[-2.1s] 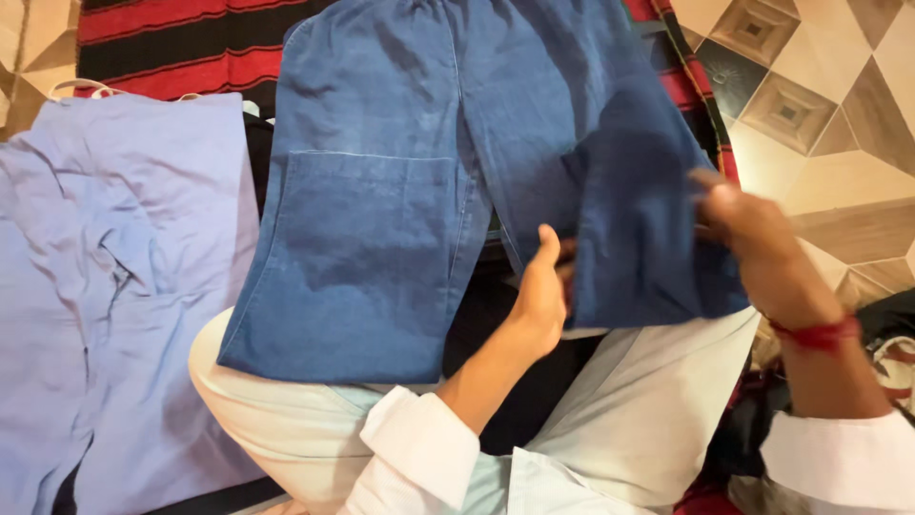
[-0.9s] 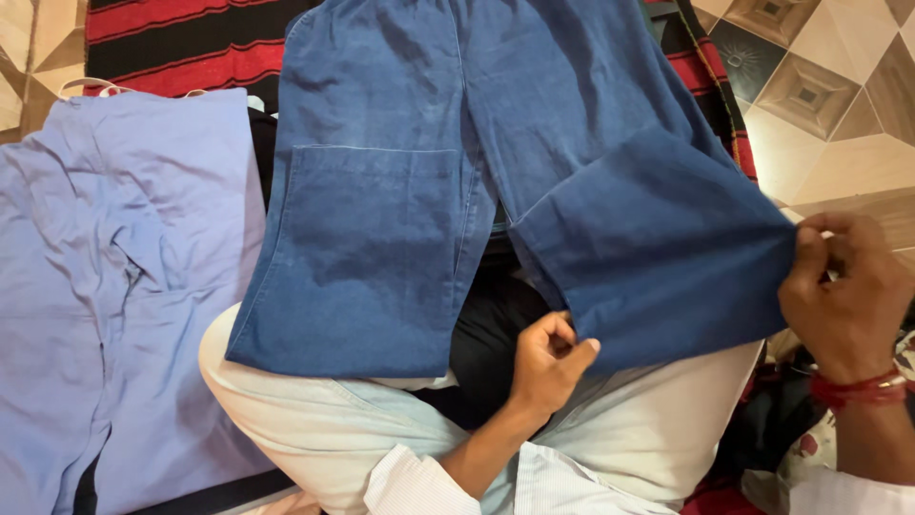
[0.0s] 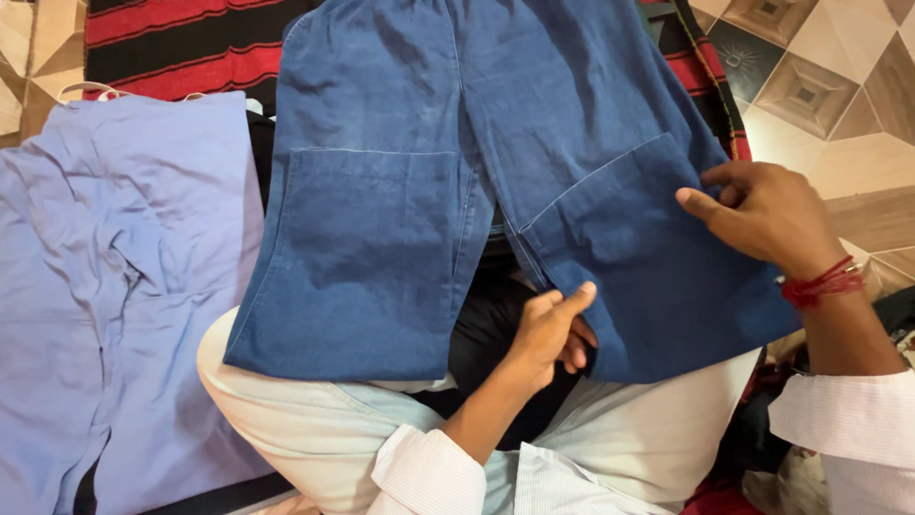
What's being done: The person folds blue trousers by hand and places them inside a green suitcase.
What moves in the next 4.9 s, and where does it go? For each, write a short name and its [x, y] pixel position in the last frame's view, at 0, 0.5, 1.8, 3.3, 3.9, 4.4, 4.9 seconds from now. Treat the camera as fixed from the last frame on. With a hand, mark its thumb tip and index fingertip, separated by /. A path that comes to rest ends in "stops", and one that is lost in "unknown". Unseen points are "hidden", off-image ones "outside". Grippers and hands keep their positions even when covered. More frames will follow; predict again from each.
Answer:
left hand: [592, 289]/[583, 316] [571, 222]/[565, 218] [597, 345]/[584, 352] [563, 217]/[515, 157] [647, 331]/[612, 251] [648, 363]/[633, 298] [644, 362]/[624, 329]
right hand: [686, 197]/[714, 186] [717, 117]/[750, 96] [785, 257]/[799, 245] [674, 174]/[723, 121] [713, 210]/[776, 184] [731, 215]/[745, 207] [728, 216]/[743, 207]

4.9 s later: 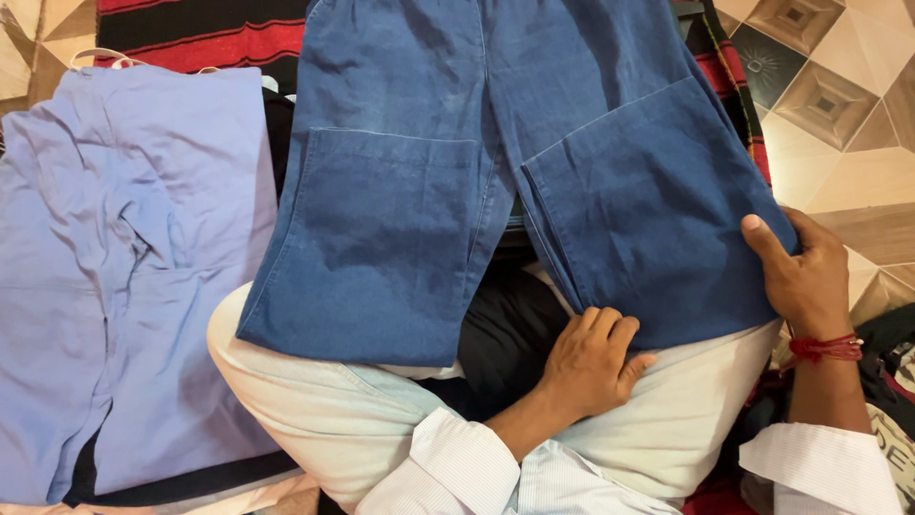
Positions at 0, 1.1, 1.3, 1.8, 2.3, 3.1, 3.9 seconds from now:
blue trousers: [493, 154] [505, 154] [500, 154] [492, 160] [480, 160] [400, 195] [390, 191]
left hand: [654, 360]/[635, 327] [619, 376]/[626, 360] [701, 308]/[669, 308] [698, 240]/[684, 177] [658, 262]/[634, 208] [359, 329]/[364, 311] [276, 296]/[251, 312]
right hand: [747, 219]/[761, 212] [786, 236]/[796, 231] [758, 248]/[767, 239] [686, 163]/[732, 128] [648, 83]/[656, 76] [419, 90]/[432, 77] [329, 119]/[339, 121]

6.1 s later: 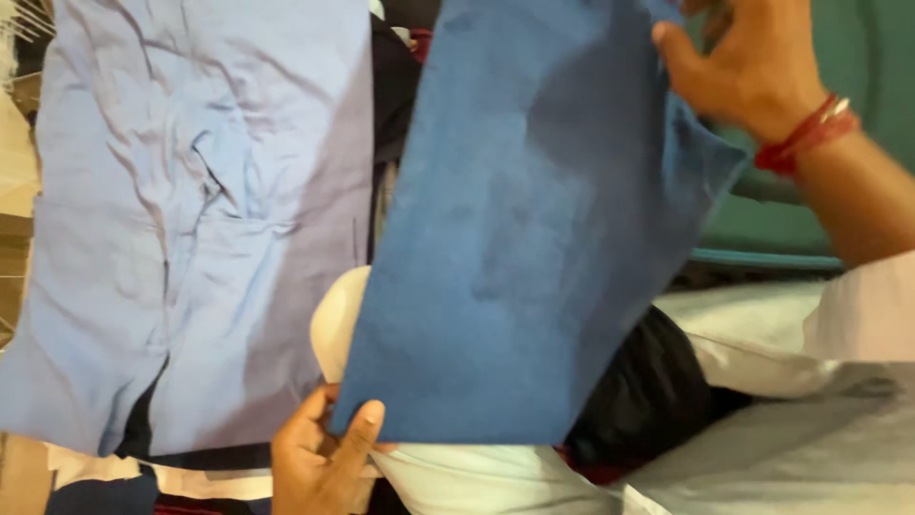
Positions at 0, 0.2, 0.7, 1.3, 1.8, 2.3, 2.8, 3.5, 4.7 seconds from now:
blue trousers: [522, 193] [521, 221] [550, 260] [547, 267] [534, 259] [576, 315] [527, 250] [525, 261] [508, 264]
left hand: [372, 404]/[373, 388] [361, 423]/[369, 400] [384, 454]/[347, 399] [363, 461]/[319, 420] [354, 451]/[329, 421] [540, 447]/[521, 420] [668, 280]/[661, 222] [723, 312]/[673, 265] [611, 335]/[611, 282]

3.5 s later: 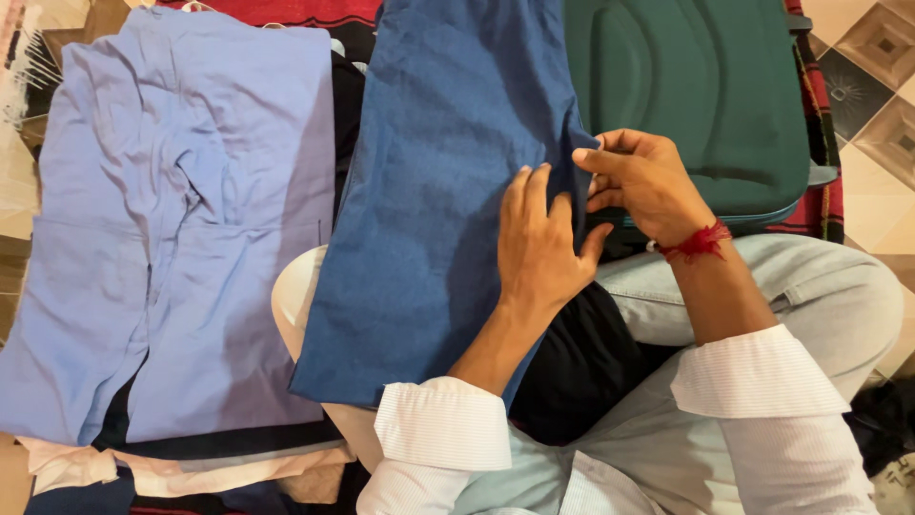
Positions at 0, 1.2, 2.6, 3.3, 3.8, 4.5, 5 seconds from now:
blue trousers: [446, 193] [435, 199] [437, 212] [440, 219] [481, 166] [471, 145] [465, 141]
left hand: [609, 230]/[567, 198] [534, 269]/[525, 219] [407, 425]/[421, 383] [382, 397]/[385, 367] [379, 193]/[396, 169] [367, 176]/[348, 181] [378, 203]/[349, 140]
right hand: [580, 150]/[590, 151] [522, 191]/[509, 168] [542, 331]/[514, 290] [545, 317]/[515, 286] [562, 260]/[551, 241] [566, 202]/[562, 229] [560, 219]/[572, 210]

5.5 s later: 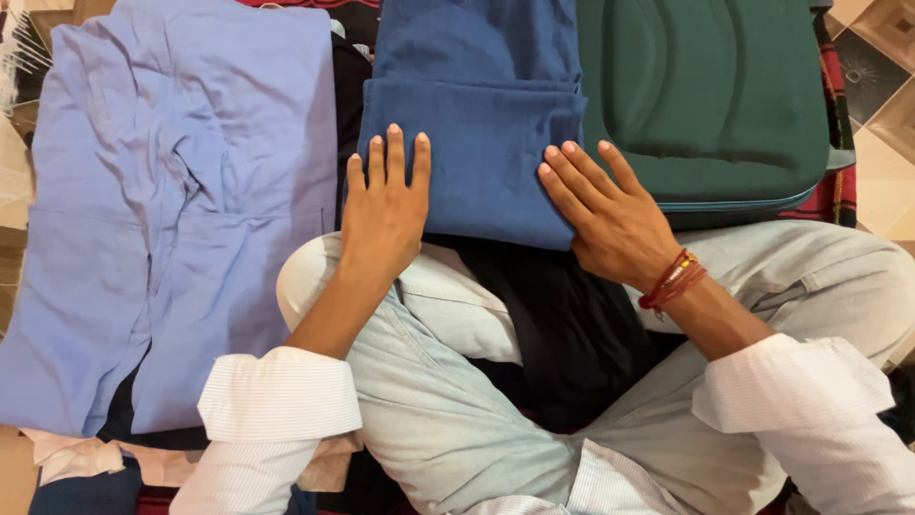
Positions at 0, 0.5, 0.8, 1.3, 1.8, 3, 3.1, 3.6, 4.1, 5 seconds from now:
blue trousers: [476, 126] [505, 165] [508, 139] [506, 150] [534, 129] [518, 129] [519, 128] [512, 123] [526, 130] [521, 132]
left hand: [400, 202]/[419, 134] [419, 281]/[420, 240] [411, 139]/[395, 119] [403, 157]/[390, 137] [409, 109]/[384, 61] [481, 135]/[453, 71] [449, 114]/[404, 63] [408, 152]/[401, 178] [432, 234]/[403, 204] [427, 152]/[428, 159]
right hand: [589, 218]/[542, 166] [639, 276]/[609, 241] [663, 126]/[665, 179] [608, 245]/[617, 179] [645, 114]/[647, 87] [562, 176]/[599, 87] [572, 173]/[603, 91] [636, 225]/[653, 198] [629, 214]/[662, 184] [597, 268]/[599, 277]

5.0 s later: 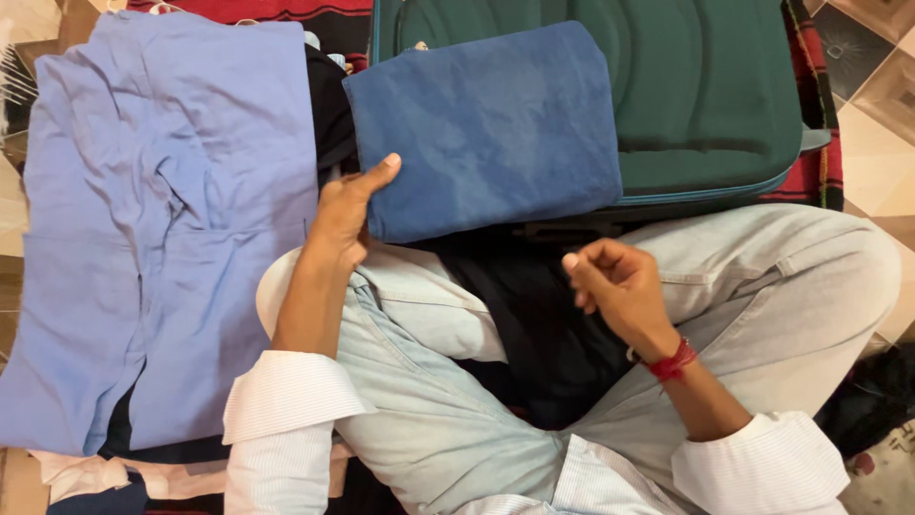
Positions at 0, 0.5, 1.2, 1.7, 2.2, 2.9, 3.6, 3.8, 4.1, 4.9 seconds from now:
blue trousers: [486, 132] [488, 163] [535, 157] [550, 159] [493, 3] [566, 123] [560, 118] [565, 126] [571, 127] [546, 225]
left hand: [394, 159]/[399, 165] [423, 213]/[439, 189] [419, 208]/[432, 171] [436, 124]/[461, 116] [458, 15]/outside [508, 245]/[497, 188] [532, 230]/[525, 221] [527, 243]/[521, 239] [507, 223]/[522, 225] [515, 279]/[530, 254]
right hand: [574, 261]/[577, 270] [497, 265]/[514, 174] [550, 82]/[529, 68] [591, 72]/[574, 77] [628, 120]/[609, 69] [758, 96]/[758, 56] [576, 215]/[563, 171] [558, 263]/[536, 220] [574, 246]/[537, 215] [588, 344]/[589, 311]

